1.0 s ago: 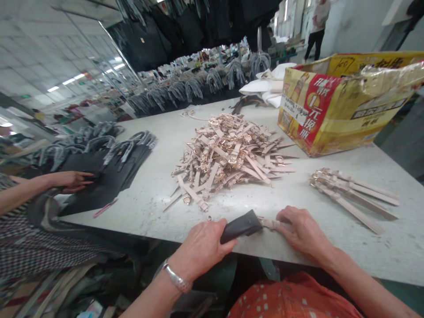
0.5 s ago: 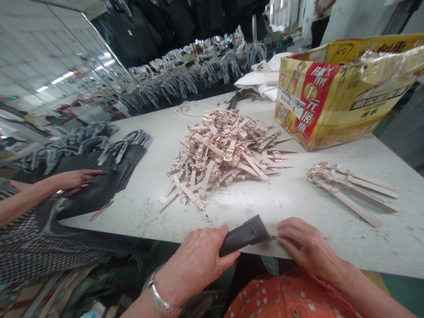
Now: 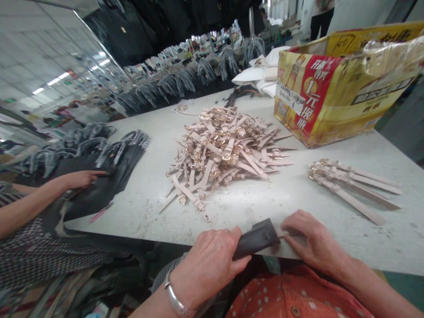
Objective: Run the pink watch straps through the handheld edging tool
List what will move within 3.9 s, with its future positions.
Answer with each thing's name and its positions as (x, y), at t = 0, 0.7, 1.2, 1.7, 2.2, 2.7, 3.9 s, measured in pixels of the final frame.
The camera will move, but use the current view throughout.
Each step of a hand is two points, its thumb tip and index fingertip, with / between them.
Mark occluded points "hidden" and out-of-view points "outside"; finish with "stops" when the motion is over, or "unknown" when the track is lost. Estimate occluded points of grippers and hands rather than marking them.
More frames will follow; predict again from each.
black handheld edging tool: (253, 240) (264, 238) (252, 239) (253, 226) (264, 233) (255, 236) (240, 229)
pink watch strap with buckle: (286, 234) (294, 230) (286, 231) (282, 231) (291, 230) (286, 230) (282, 230)
left hand: (245, 258)/(236, 249) (261, 256)/(250, 247) (245, 255)/(236, 247) (248, 243)/(237, 237) (258, 248)/(248, 241) (249, 249)/(239, 243) (234, 245)/(226, 238)
right hand: (288, 235)/(284, 234) (291, 232)/(285, 221) (291, 232)/(286, 228) (291, 231)/(286, 229) (292, 231)/(287, 229) (291, 233)/(286, 230) (290, 237)/(281, 229)

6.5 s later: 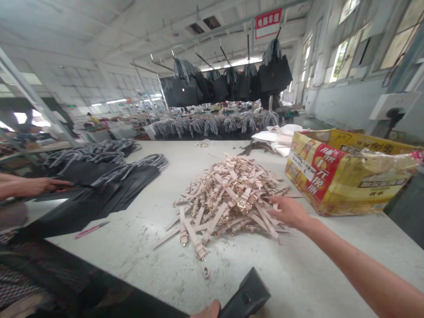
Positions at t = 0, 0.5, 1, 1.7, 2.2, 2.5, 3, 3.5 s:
black handheld edging tool: hidden hidden (234, 310) (246, 296) (260, 295) (263, 295) (268, 296) (270, 297)
pink watch strap with buckle: hidden (266, 214) (295, 272) (293, 286) (301, 299) (303, 301) (307, 304) (308, 304)
right hand: (272, 199)/(274, 197) (276, 216)/(270, 209) (318, 299)/(305, 296) (294, 292)/(288, 281) (303, 304)/(293, 299) (305, 302)/(293, 299) (308, 304)/(301, 300) (305, 302)/(299, 303)

